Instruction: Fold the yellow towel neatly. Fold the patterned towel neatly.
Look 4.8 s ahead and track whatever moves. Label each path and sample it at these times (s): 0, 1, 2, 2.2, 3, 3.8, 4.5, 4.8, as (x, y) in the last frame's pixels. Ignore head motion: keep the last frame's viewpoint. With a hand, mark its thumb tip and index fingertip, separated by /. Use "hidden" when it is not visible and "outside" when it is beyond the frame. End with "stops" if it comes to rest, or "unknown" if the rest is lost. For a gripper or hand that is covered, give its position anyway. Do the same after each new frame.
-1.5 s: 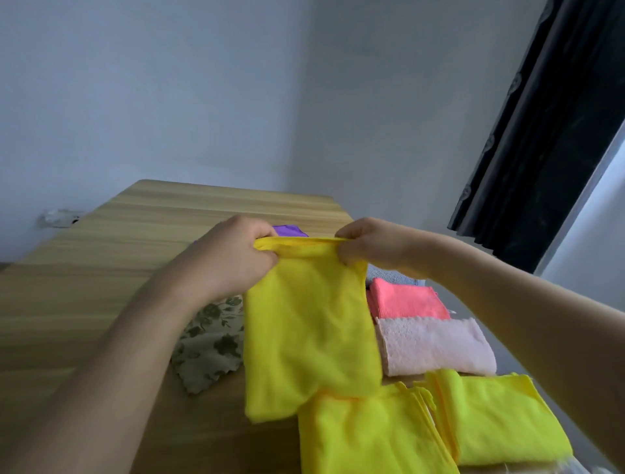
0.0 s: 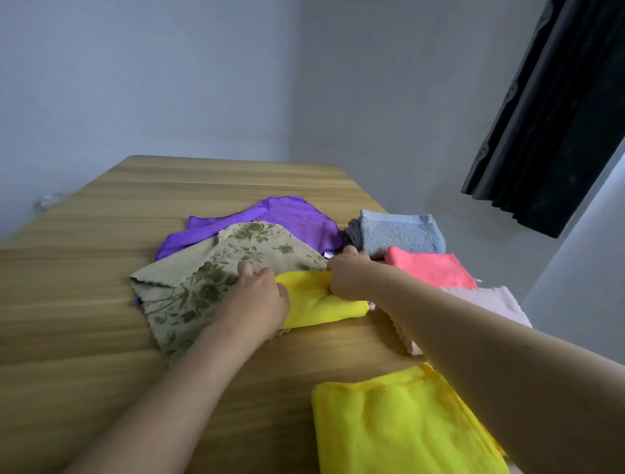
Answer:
yellow towel: (318, 299) (363, 363) (316, 359) stops
green floral patterned towel: (223, 279) (223, 279) (258, 253) (285, 243) (258, 294) (281, 285) (265, 293) (266, 288)
left hand: (275, 281)/(269, 281) (312, 328)/(311, 326) (230, 239)/(233, 252) (248, 232)/(236, 246) (258, 243)/(275, 245) (255, 258)/(283, 250) (271, 235)/(265, 246) (273, 236)/(260, 253)
right hand: (340, 280)/(333, 273) (365, 330)/(356, 299) (323, 285)/(316, 278) (325, 244)/(322, 249) (324, 277)/(326, 257) (329, 292)/(316, 283) (327, 288)/(312, 280) (294, 283)/(300, 273)

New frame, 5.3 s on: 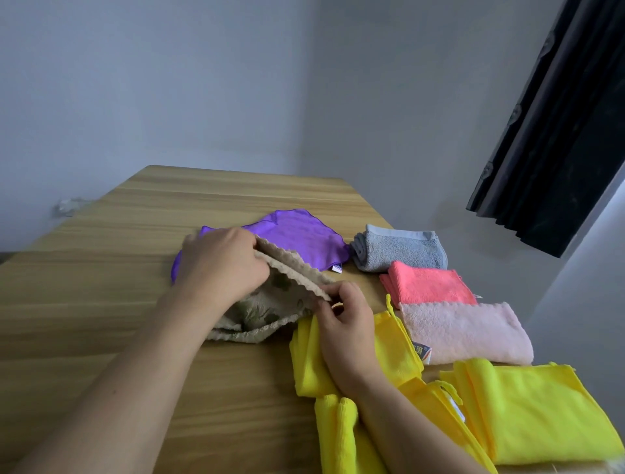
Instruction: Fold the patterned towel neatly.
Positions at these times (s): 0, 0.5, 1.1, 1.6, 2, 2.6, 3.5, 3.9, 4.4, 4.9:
green floral patterned towel: (273, 298) (293, 216) hidden hidden outside outside (511, 444) (508, 457) (535, 396) outside
left hand: (251, 250)/(255, 254) (253, 93)/(256, 115) unknown
right hand: (317, 299)/(315, 298) (377, 161)/(374, 179) unknown

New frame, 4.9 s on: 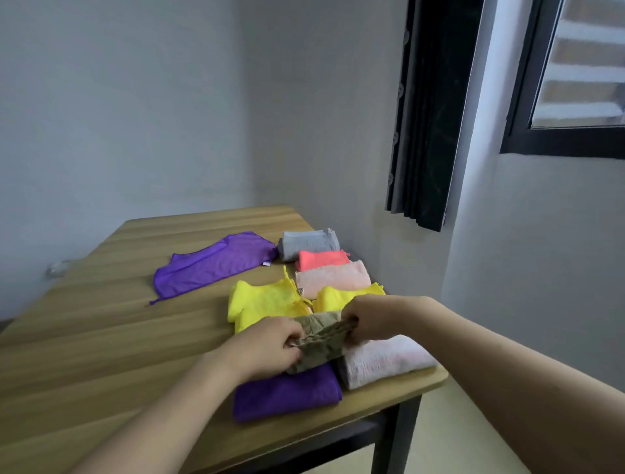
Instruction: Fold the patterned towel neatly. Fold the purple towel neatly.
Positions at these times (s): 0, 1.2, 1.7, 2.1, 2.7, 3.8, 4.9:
green floral patterned towel: (319, 340) (263, 249) (261, 282) stops
purple towel with hanging loop: (215, 263) (215, 263) (215, 263) (215, 263) (177, 232) (236, 264) (240, 259)
left hand: (299, 346)/(302, 344) (238, 235)/(241, 238) (245, 270)/(244, 276) (207, 282)/(206, 276) (184, 261)/(182, 253) (255, 280)/(267, 277) (266, 260)/(259, 250)
right hand: (352, 340)/(357, 336) (271, 237)/(274, 237) (268, 273)/(275, 272) (261, 253)/(258, 255) (253, 239)/(252, 237) (307, 284)/(314, 262) (306, 267)/(302, 260)

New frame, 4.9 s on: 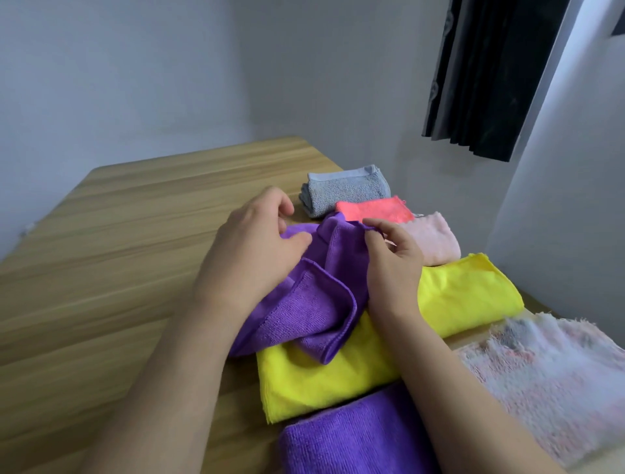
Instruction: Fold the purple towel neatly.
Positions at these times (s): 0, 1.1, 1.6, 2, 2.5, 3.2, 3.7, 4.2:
purple towel with hanging loop: (311, 291) (310, 282) (313, 279) (308, 282) (295, 277) hidden hidden hidden
left hand: (310, 230)/(295, 212) (299, 257)/(300, 252) (305, 230)/(296, 223) (307, 229)/(299, 219) (306, 229)/(305, 230) outside unknown
right hand: (369, 233)/(362, 222) (354, 227)/(339, 229) (334, 225)/(329, 230) (339, 234)/(333, 234) (334, 221)/(331, 222) outside unknown

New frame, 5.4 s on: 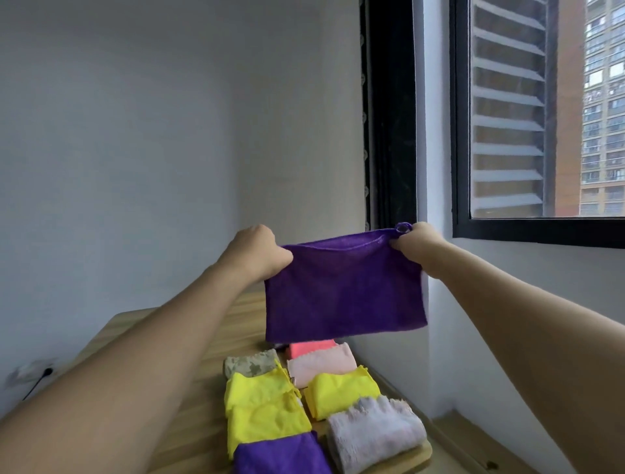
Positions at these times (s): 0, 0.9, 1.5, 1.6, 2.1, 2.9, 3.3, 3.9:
purple towel with hanging loop: (344, 288) (336, 326) (318, 324) (322, 320) (325, 307) (331, 314) (328, 330) (322, 349)
left hand: (272, 260)/(268, 261) (330, 234)/(315, 254) (304, 256)/(308, 241) (305, 254)/(304, 238) (306, 245)/(298, 221) (284, 266)/(295, 272) (287, 284)/(287, 280) (290, 332)/(298, 328)
right hand: (393, 242)/(396, 243) (368, 271)/(371, 271) (328, 249)/(330, 238) (330, 244)/(333, 229) (363, 250)/(339, 248) (345, 253)/(343, 256) (352, 271)/(338, 275) (338, 311)/(334, 312)

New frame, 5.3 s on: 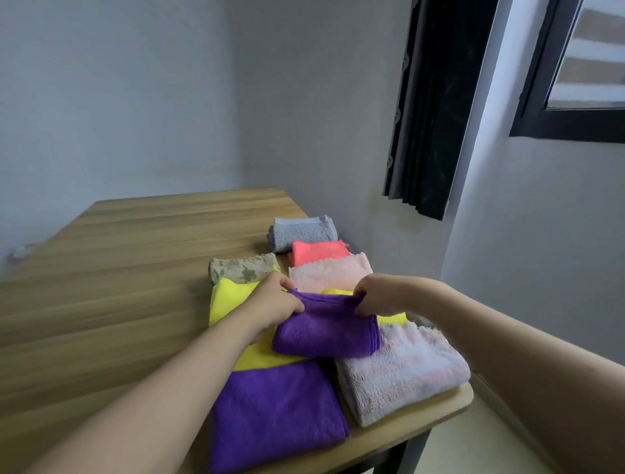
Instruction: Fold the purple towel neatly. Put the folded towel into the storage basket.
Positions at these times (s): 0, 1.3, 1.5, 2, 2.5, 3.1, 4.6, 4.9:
purple towel with hanging loop: (327, 325) (240, 248) (243, 257) (245, 262) (236, 222) (340, 193) (504, 205) (457, 193)
gray towel: (303, 233) (303, 233) (303, 233) (302, 236) (291, 184) (429, 177) (588, 193) (519, 179)
left hand: (301, 306)/(299, 291) (220, 228)/(215, 230) (245, 246)/(243, 237) (250, 256)/(244, 252) (235, 210)/(231, 203) (341, 153)/(326, 153) (489, 190)/(486, 198) (445, 182)/(442, 189)
right hand: (359, 313)/(360, 312) (264, 226)/(261, 220) (280, 218)/(279, 200) (286, 235)/(306, 234) (282, 182)/(301, 171) (417, 147)/(447, 161) (576, 181)/(594, 201) (508, 172)/(523, 186)

